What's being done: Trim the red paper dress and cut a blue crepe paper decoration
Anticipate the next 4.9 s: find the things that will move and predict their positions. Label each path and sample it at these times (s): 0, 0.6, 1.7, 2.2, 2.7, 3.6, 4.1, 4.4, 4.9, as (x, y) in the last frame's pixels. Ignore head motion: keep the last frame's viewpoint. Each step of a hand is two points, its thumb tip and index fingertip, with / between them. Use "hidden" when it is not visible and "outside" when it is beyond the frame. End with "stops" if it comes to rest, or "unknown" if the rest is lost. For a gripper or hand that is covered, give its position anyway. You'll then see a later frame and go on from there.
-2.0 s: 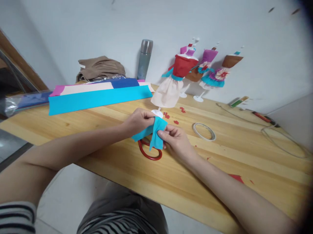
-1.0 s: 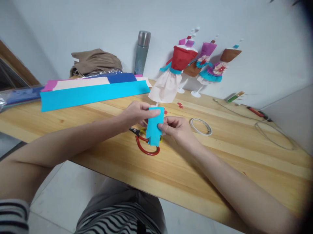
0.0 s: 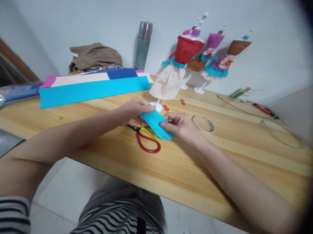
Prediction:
small blue crepe paper piece: (157, 124) (157, 123) (161, 95) (155, 88) (141, 81) (162, 117) (154, 125) (153, 122) (155, 122)
scissors with red and yellow handles: (145, 136) (145, 136) (144, 135) (152, 135) (159, 132) (159, 139) stops
left hand: (157, 108)/(152, 118) (159, 113)/(148, 118) (160, 100)/(152, 106) (155, 92)/(146, 101) (141, 87)/(133, 99) (160, 110)/(159, 125) (155, 118)/(154, 120) (153, 115)/(153, 120) (160, 114)/(153, 122)
right hand: (155, 126)/(161, 126) (157, 124)/(162, 123) (150, 137)/(152, 135) (160, 138)/(148, 131) (167, 138)/(153, 126) (161, 118)/(171, 123) (157, 132)/(164, 140) (154, 131)/(163, 143) (155, 129)/(162, 137)

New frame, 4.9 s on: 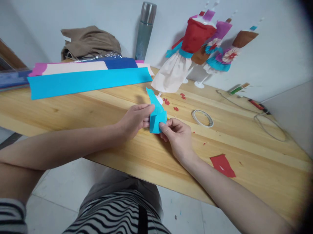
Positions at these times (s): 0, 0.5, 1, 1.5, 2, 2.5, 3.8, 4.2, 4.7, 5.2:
small blue crepe paper piece: (157, 115) (155, 116) (158, 121) (164, 117) (161, 137) (159, 136) (159, 113) (157, 119) (165, 117) (167, 120)
left hand: (163, 107)/(155, 116) (157, 120)/(159, 118) (158, 128)/(155, 124) (162, 123)/(164, 119) (156, 124)/(163, 127) (157, 123)/(162, 122) (156, 117)/(151, 123) (160, 123)/(157, 124) (156, 132)/(159, 132) (162, 127)/(158, 132)
right hand: (156, 122)/(163, 131) (157, 122)/(163, 127) (159, 122)/(168, 124) (163, 123)/(168, 123) (170, 118)/(164, 121) (163, 119)/(165, 127) (157, 123)/(163, 129) (165, 120)/(169, 126) (176, 114)/(182, 119) (179, 113)/(185, 117)

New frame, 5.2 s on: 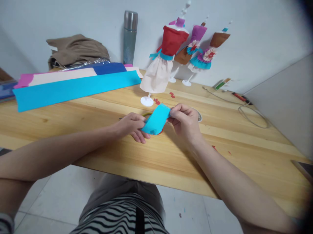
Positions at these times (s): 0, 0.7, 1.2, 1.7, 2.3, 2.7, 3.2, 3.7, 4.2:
small blue crepe paper piece: (157, 120) (158, 120) (157, 118) (156, 119) (154, 111) (150, 112) (150, 112) (148, 116) (151, 114)
left hand: (152, 127)/(150, 132) (155, 141)/(153, 133) (160, 136)/(154, 132) (152, 138)/(150, 132) (152, 126)/(149, 124) (149, 120)/(142, 121) (149, 118)/(144, 119) (153, 124)/(149, 121) (151, 132)/(152, 123)
right hand: (166, 112)/(173, 115) (165, 111)/(172, 116) (166, 110)/(173, 115) (165, 108)/(172, 114) (146, 124)/(153, 129) (148, 122)/(153, 131) (149, 125)/(154, 131) (148, 126)/(155, 130) (148, 127)/(154, 131)

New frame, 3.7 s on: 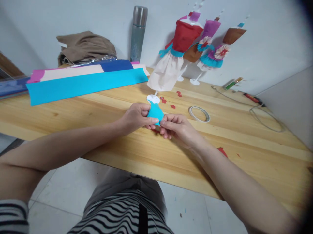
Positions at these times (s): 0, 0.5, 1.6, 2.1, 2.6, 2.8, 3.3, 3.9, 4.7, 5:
small blue crepe paper piece: (156, 114) (159, 111) (153, 111) (152, 109) (160, 109) (160, 109) (158, 110) (155, 119) (160, 122) (160, 127)
left hand: (160, 122)/(156, 119) (158, 130)/(159, 121) (158, 116)/(155, 117) (158, 115)/(154, 116) (161, 128)/(161, 120) (161, 129)/(160, 121) (164, 121)/(159, 118) (161, 121)/(158, 119) (162, 118)/(164, 118) (161, 122)/(159, 118)
right hand: (156, 123)/(162, 128) (156, 124)/(161, 129) (154, 123)/(159, 129) (156, 119)/(162, 127) (155, 121)/(162, 129) (155, 121)/(161, 128) (155, 123)/(163, 129) (154, 122)/(162, 129) (163, 119)/(167, 118) (167, 119)/(167, 119)

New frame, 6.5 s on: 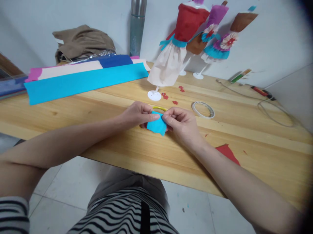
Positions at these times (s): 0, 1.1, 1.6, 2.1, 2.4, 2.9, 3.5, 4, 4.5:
small blue crepe paper piece: (157, 124) (157, 115) (157, 109) (156, 107) (149, 105) (144, 96) (139, 91) (147, 103) (155, 110)
scissors with red and yellow handles: (157, 111) (157, 111) (157, 111) (157, 111) (155, 118) (160, 120) (166, 109) (171, 106) (171, 105)
left hand: (164, 123)/(153, 123) (159, 121)/(153, 117) (165, 119)/(157, 119) (163, 115)/(157, 114) (153, 110)/(151, 109) (148, 102)/(147, 100) (143, 98)/(143, 95) (145, 112)/(143, 112) (157, 119)/(154, 118)
right hand: (158, 115)/(165, 121) (160, 112)/(165, 115) (163, 108)/(166, 112) (161, 110)/(164, 115) (162, 116)/(158, 114) (164, 122)/(159, 114) (176, 118)/(161, 111) (161, 109)/(166, 107) (155, 107)/(165, 105)

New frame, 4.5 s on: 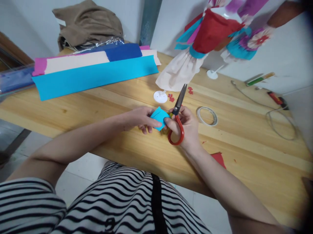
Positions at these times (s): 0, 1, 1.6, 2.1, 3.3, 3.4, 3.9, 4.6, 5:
small blue crepe paper piece: (159, 119) (160, 116) (158, 101) (156, 94) (155, 96) stops
scissors with red and yellow handles: (176, 119) (182, 120) (174, 123) (162, 130) (162, 130) (162, 130) (163, 130) stops
left hand: (160, 128)/(158, 126) (161, 124)/(161, 124) (156, 108)/(156, 111) (153, 103)/(153, 105) stops
right hand: (160, 118)/(170, 114) (161, 119)/(170, 113) (174, 124)/(163, 120) (160, 130)/(151, 127) (157, 128)/(152, 129) stops

